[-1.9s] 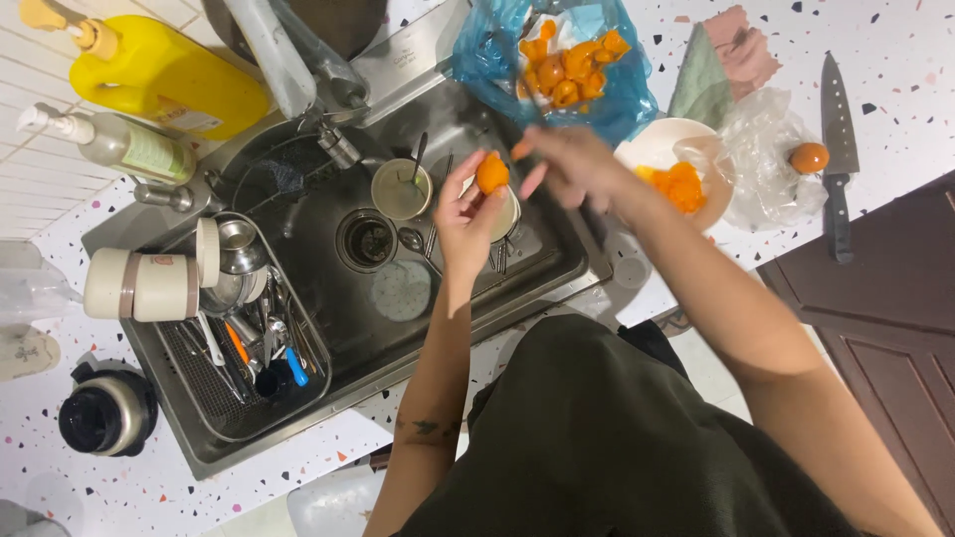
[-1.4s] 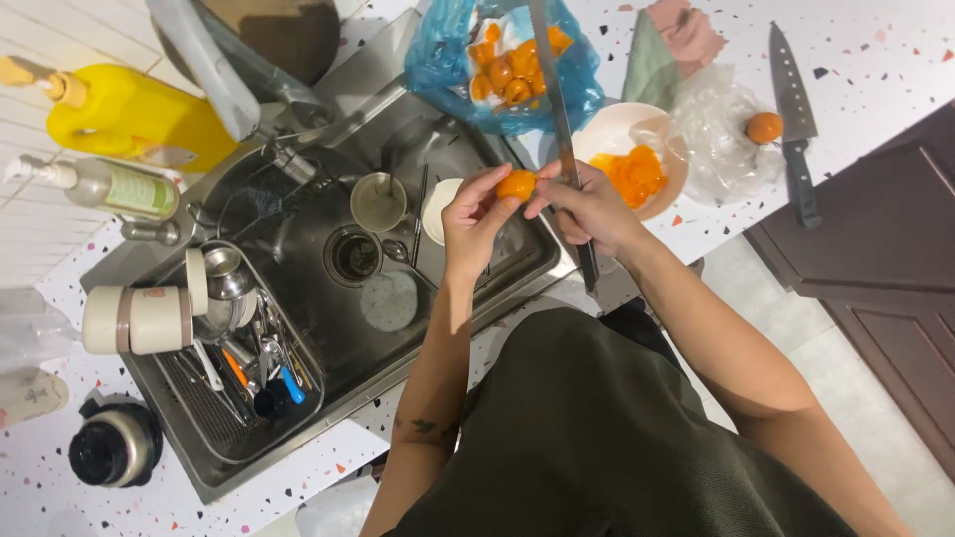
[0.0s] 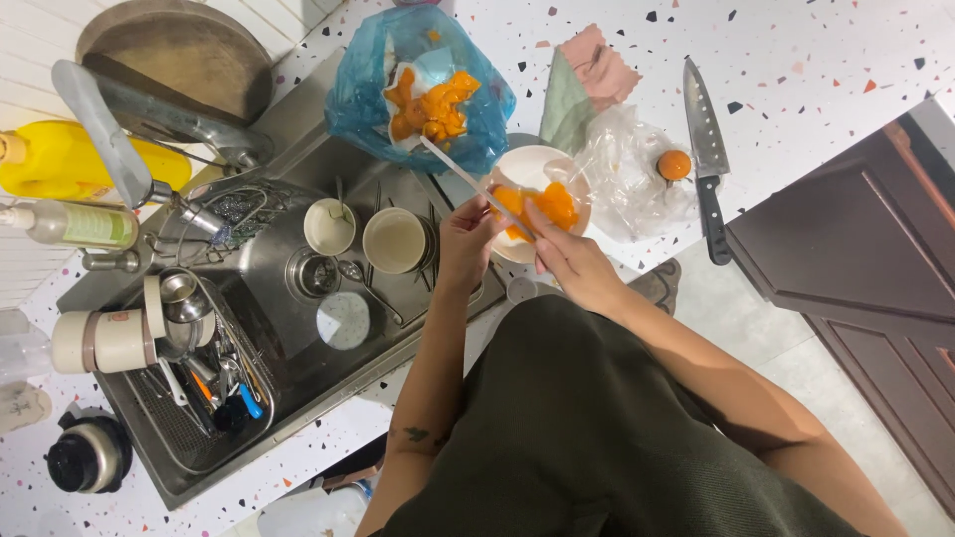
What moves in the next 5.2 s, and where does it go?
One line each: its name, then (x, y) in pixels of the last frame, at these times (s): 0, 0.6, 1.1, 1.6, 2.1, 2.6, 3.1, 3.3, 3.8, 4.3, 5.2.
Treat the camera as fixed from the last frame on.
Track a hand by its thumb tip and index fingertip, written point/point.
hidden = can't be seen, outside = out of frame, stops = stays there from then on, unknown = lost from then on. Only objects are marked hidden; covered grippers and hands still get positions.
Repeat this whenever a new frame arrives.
long thin knife with black handle: (500, 206) (491, 204) (502, 189) (502, 181) (538, 185) (517, 194) (506, 205) (503, 204) (499, 188) (531, 199) (531, 197)
left hand: (504, 219)/(496, 200) (510, 221)/(500, 197) (518, 222)/(508, 197) (522, 222)/(512, 199) (507, 219)/(504, 196) (516, 213)/(513, 195) (514, 204)/(507, 187) (515, 212)/(508, 197) (521, 210)/(512, 199) (530, 225)/(518, 202) (509, 207)/(506, 198)
right hand: (546, 240)/(525, 202) (539, 238)/(522, 199) (541, 227)/(527, 198) (536, 219)/(529, 201) (554, 192)/(546, 193) (546, 216)/(534, 199) (543, 231)/(530, 195) (534, 231)/(523, 195) (528, 225)/(528, 204) (544, 205)/(537, 210) (547, 209)/(531, 202)

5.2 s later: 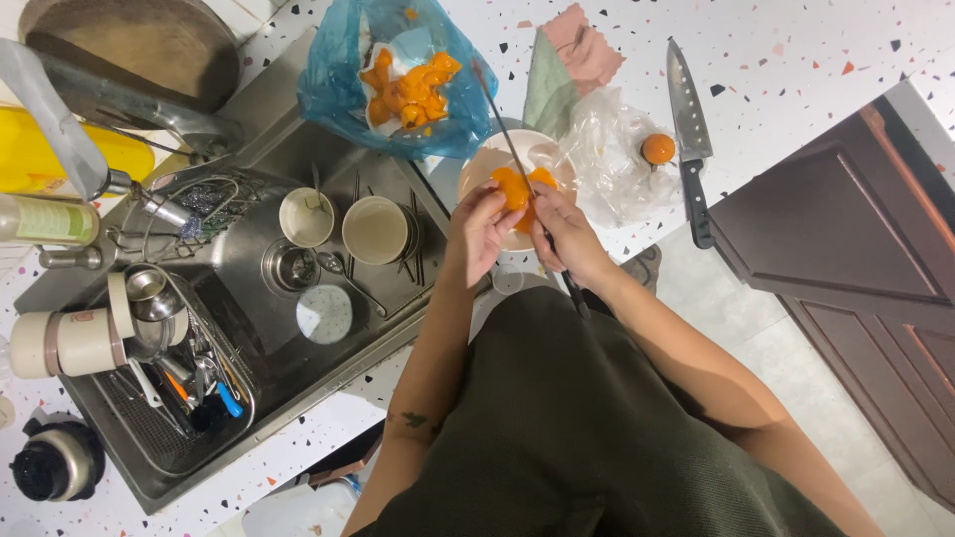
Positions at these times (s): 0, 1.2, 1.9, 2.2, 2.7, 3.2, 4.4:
long thin knife with black handle: (527, 182) (502, 185) (499, 188) (496, 187) (495, 184) (496, 182) (505, 181)
left hand: (503, 194)/(499, 184) (517, 195)/(517, 182) (512, 195)/(514, 185) (516, 203)/(516, 196) (516, 208)/(518, 201) (515, 207)/(510, 196) (503, 194)/(498, 180)
right hand: (544, 194)/(526, 187) (536, 221)/(532, 195) (531, 220)/(531, 192) (523, 221)/(525, 197) (521, 218)/(523, 199) (519, 215)/(522, 204) (537, 214)/(530, 192)

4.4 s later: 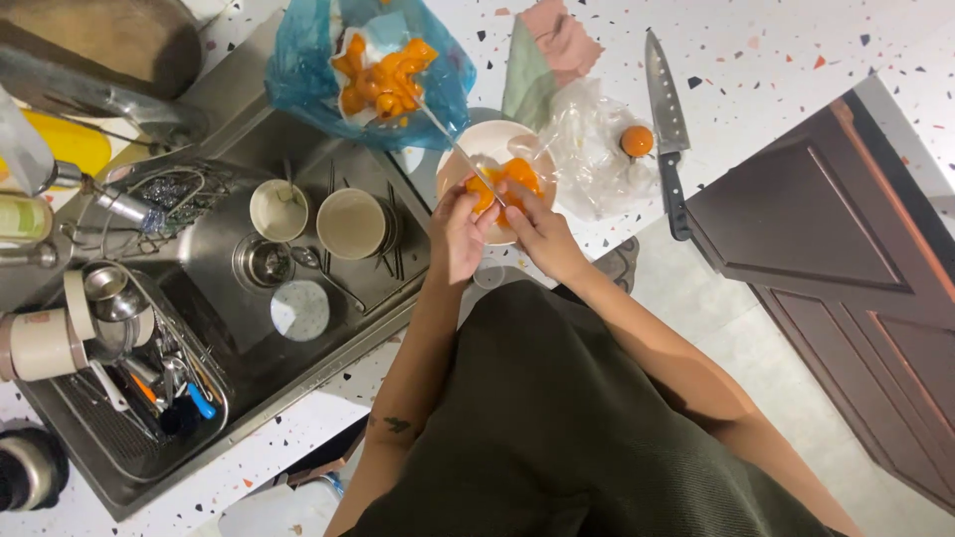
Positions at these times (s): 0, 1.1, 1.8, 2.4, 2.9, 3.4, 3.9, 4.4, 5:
long thin knife with black handle: (482, 176) (477, 183) (478, 171) (509, 184) (557, 172) (570, 177) (565, 178) (564, 183) (495, 187)
small peeled orange fruit: (480, 192) (488, 188) (487, 186) (489, 184) hidden hidden hidden (521, 161) (492, 194)
left hand: (480, 190)/(475, 175) (491, 198)/(477, 189) (492, 196)/(478, 183) (492, 202)/(483, 188) (487, 153)/(487, 170) (507, 148)/(508, 156) (529, 165)/(526, 168) (525, 170)/(517, 157) (503, 185)/(501, 190)
right hand: (514, 208)/(507, 187) (510, 216)/(501, 182) (506, 208)/(502, 182) (519, 191)/(511, 183) (574, 183)/(558, 183) (587, 193)/(568, 192) (583, 194)/(567, 194) (581, 201)/(563, 190) (528, 226)/(518, 188)

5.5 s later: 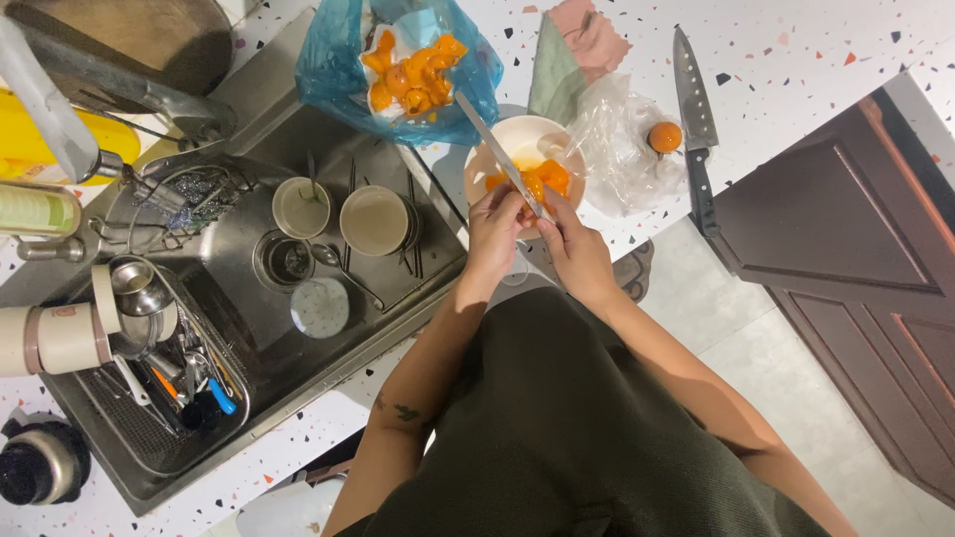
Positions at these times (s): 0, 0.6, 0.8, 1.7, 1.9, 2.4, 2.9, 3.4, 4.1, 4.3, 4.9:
long thin knife with black handle: (518, 180) (514, 172) (511, 175) (504, 174) (518, 172) (509, 190) (507, 181) (505, 169) (549, 203) (545, 196) (506, 197)
left hand: (527, 192)/(528, 202) (523, 201)/(528, 211) (516, 189)/(518, 197) (511, 198)/(520, 204) (524, 204)/(530, 208) (517, 201)/(524, 197) (518, 203)/(523, 211) (515, 202)/(521, 192) (515, 201)/(512, 195) (507, 187)/(504, 182) (511, 192)/(509, 188)
right hand: (541, 221)/(545, 186) (533, 205)/(535, 188) (533, 206)/(530, 185) (521, 198)/(524, 191) (526, 186)/(525, 183) (533, 214)/(532, 185) (529, 208)/(530, 188) (524, 196)/(524, 179) (557, 176)/(552, 170) (551, 194)/(546, 182) (530, 217)/(520, 186)

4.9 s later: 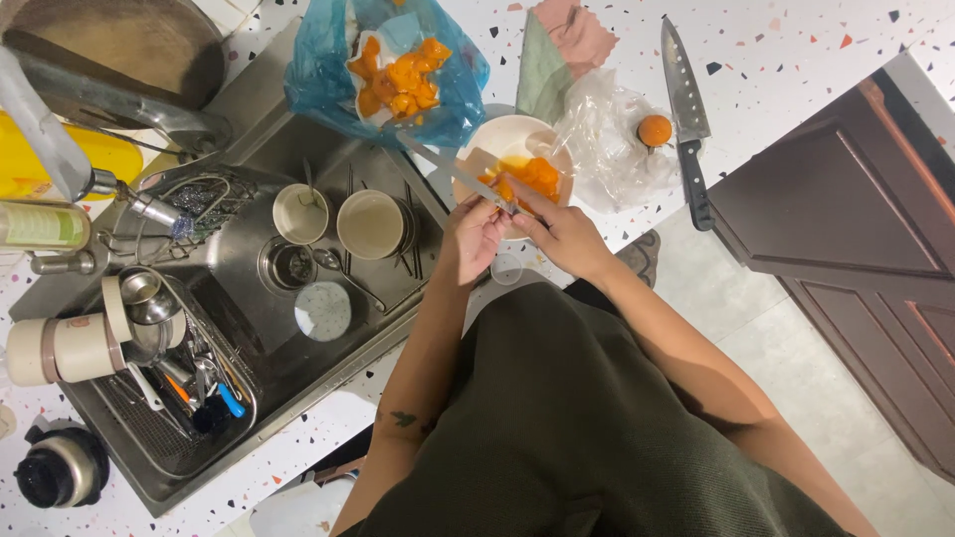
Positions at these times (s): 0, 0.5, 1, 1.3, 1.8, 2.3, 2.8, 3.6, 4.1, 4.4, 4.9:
long thin knife with black handle: (494, 195) (510, 172) (669, 91) (659, 90) (547, 120) (380, 228) (304, 305) (300, 289) (330, 278) (355, 255) (399, 135)
small peeled orange fruit: (500, 194) (498, 213) (375, 55) (370, 60) hidden hidden hidden hidden hidden hidden hidden
small round orange fruit: (654, 130) (654, 130) (660, 132) (656, 135) (496, 188) (326, 285) (281, 317) (305, 311) (299, 308) (288, 315) (258, 317)
left hand: (500, 190)/(498, 186) (507, 183)/(507, 184) (396, 96)/(394, 68) (374, 86)/(359, 48) (469, 219)/(449, 179) (378, 275)/(355, 251) (356, 306)/(318, 267) (366, 302)/(333, 270) (352, 305)/(335, 264) (347, 312)/(327, 263) (325, 318)/(306, 275)
right hand: (518, 215)/(508, 183) (531, 202)/(531, 180) (654, 146)/(670, 144) (658, 152)/(676, 122) (529, 169)/(519, 169) (397, 247)/(388, 227) (362, 321)/(327, 291) (348, 307)/(322, 283) (354, 282)/(338, 274) (356, 248)/(341, 237) (359, 119)/(366, 93)

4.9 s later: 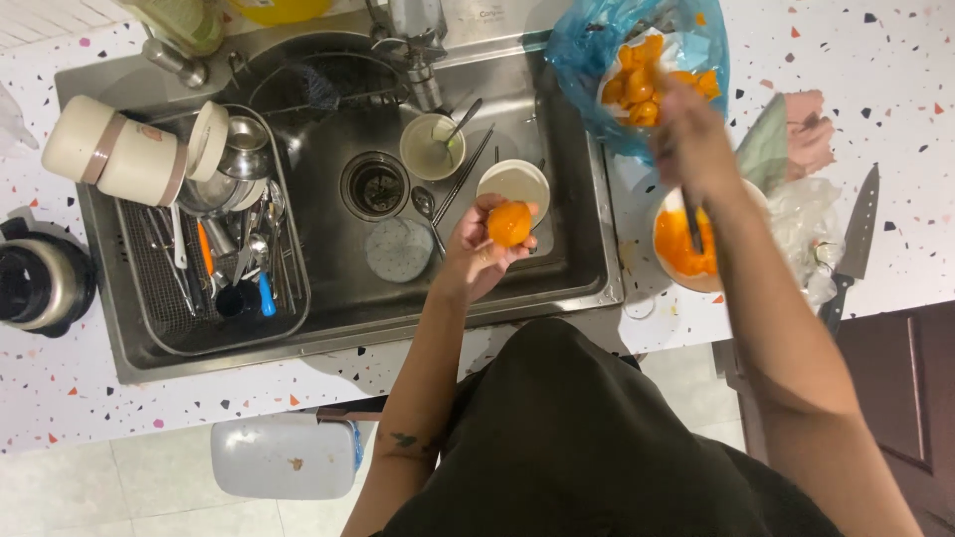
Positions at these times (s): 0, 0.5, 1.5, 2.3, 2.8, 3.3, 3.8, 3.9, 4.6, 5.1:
long thin knife with black handle: (675, 127) (504, 197) (506, 217) (589, 173) (494, 217) (495, 218) (499, 224) (500, 225) (497, 210) (502, 217)
small round orange fruit: (509, 222) (506, 214) (500, 220) (491, 224) (498, 215) (499, 221) (499, 237) (501, 240) (505, 226) (508, 237)
left hand: (505, 251)/(505, 200) (486, 226)/(495, 191) (476, 215)/(492, 193) (500, 243)/(497, 197) (505, 235)/(499, 189) (505, 241)/(500, 197) (499, 262)/(508, 223) (497, 269)/(508, 232) (524, 246)/(508, 211) (513, 268)/(506, 233)
right hand: (668, 92)/(660, 70) (651, 105)/(645, 77) (546, 241)/(520, 221) (612, 183)/(583, 179) (539, 249)/(516, 206) (535, 252)/(515, 209) (542, 249)/(513, 219) (542, 245)/(513, 223) (539, 251)/(522, 210) (550, 251)/(527, 224)

